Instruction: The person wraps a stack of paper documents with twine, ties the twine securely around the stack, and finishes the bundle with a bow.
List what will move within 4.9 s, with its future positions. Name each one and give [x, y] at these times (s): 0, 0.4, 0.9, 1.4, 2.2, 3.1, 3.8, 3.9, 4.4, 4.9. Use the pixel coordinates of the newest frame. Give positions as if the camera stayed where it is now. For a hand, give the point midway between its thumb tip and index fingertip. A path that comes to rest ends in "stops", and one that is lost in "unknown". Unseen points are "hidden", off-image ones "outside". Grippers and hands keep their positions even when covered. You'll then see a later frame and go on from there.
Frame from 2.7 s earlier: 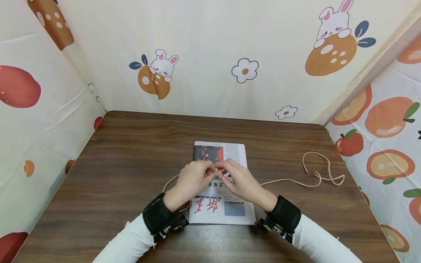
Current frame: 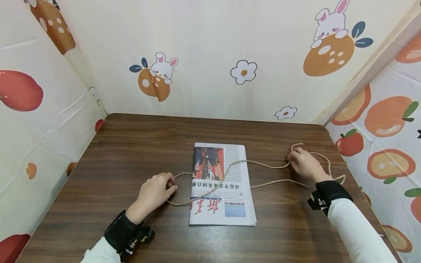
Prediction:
length of tan twine: [249, 161] [249, 162] [249, 162] [249, 162] [249, 161] [250, 161] [254, 162] [250, 162] [235, 161] [228, 163]
left hand: [173, 187] [174, 188] [182, 192] [189, 193] [191, 194] [192, 193] [197, 175] [200, 168] [218, 152] [218, 152]
right hand: [292, 161] [302, 159] [327, 161] [337, 173] [335, 175] [334, 150] [283, 132] [274, 132] [238, 145] [229, 153]

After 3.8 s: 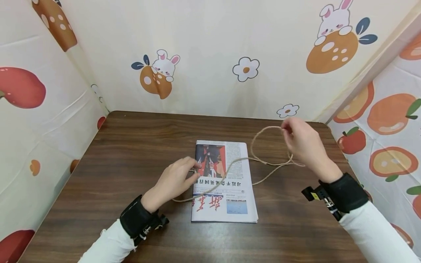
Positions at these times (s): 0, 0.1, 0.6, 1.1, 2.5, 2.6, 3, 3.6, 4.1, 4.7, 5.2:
length of tan twine: [257, 160] [253, 160] [237, 159] [231, 161] [233, 158] [233, 158] [232, 159] [217, 154] [201, 165] [201, 168] [205, 167]
left hand: [199, 173] [203, 166] [221, 150] [220, 150] [190, 147] [188, 148] [178, 149] [142, 155] [126, 172] [139, 172] [187, 184]
right hand: [286, 130] [277, 130] [241, 143] [231, 151] [283, 162] [287, 161] [288, 159] [253, 148] [229, 153] [225, 157] [232, 160]

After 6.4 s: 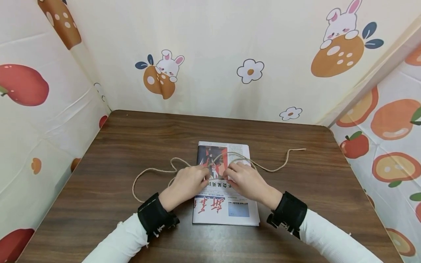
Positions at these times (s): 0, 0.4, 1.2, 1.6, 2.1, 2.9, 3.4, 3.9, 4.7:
length of tan twine: [212, 163] [215, 161] [218, 155] [219, 157] [219, 161] [222, 163] stops
left hand: [207, 182] [203, 166] [195, 151] [192, 150] [190, 152] [190, 151] [193, 151] [192, 151] [189, 151]
right hand: [226, 180] [220, 180] [203, 172] [208, 175] [225, 183] [247, 187] [207, 181] [201, 179] [239, 183]

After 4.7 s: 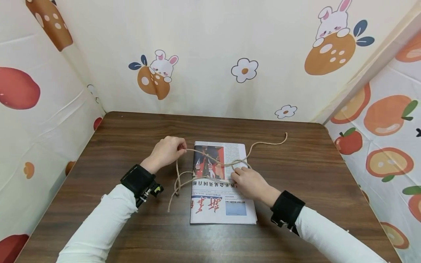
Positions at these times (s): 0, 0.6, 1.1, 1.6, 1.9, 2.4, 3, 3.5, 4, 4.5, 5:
length of tan twine: [218, 164] [221, 166] [222, 168] [223, 170] [223, 169] [224, 169] [227, 167] [225, 170] [222, 171] [219, 169] [213, 163]
left hand: [185, 151] [184, 152] [181, 149] [185, 153] [187, 152] [214, 166] [226, 182] [223, 181] [212, 182] [199, 181] [169, 179]
right hand: [235, 182] [259, 179] [270, 177] [261, 179] [254, 181] [239, 183] [233, 185] [238, 172] [241, 164] [247, 165] [256, 166]

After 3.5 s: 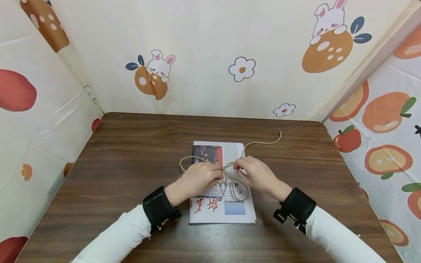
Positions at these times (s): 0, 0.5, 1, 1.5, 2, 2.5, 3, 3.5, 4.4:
length of tan twine: [224, 169] [220, 171] [217, 169] [212, 162] stops
left hand: [221, 181] [210, 181] [196, 181] [167, 179] [144, 183] [122, 181] [128, 182] [165, 172] [181, 165]
right hand: [236, 172] [240, 163] [246, 164] [255, 165] [266, 166] [275, 167] [271, 166] [257, 168] [253, 168]

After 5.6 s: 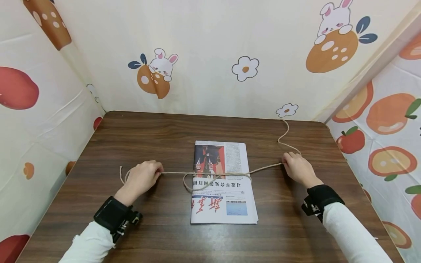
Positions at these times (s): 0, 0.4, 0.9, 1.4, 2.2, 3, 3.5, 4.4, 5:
left hand: [160, 174] [168, 174] [190, 176] [191, 177] [184, 176] [189, 176] [190, 182] [192, 185] [194, 188]
right hand: [287, 164] [278, 165] [251, 173] [251, 172] [274, 165] [253, 172] [251, 162] [229, 153] [230, 147]

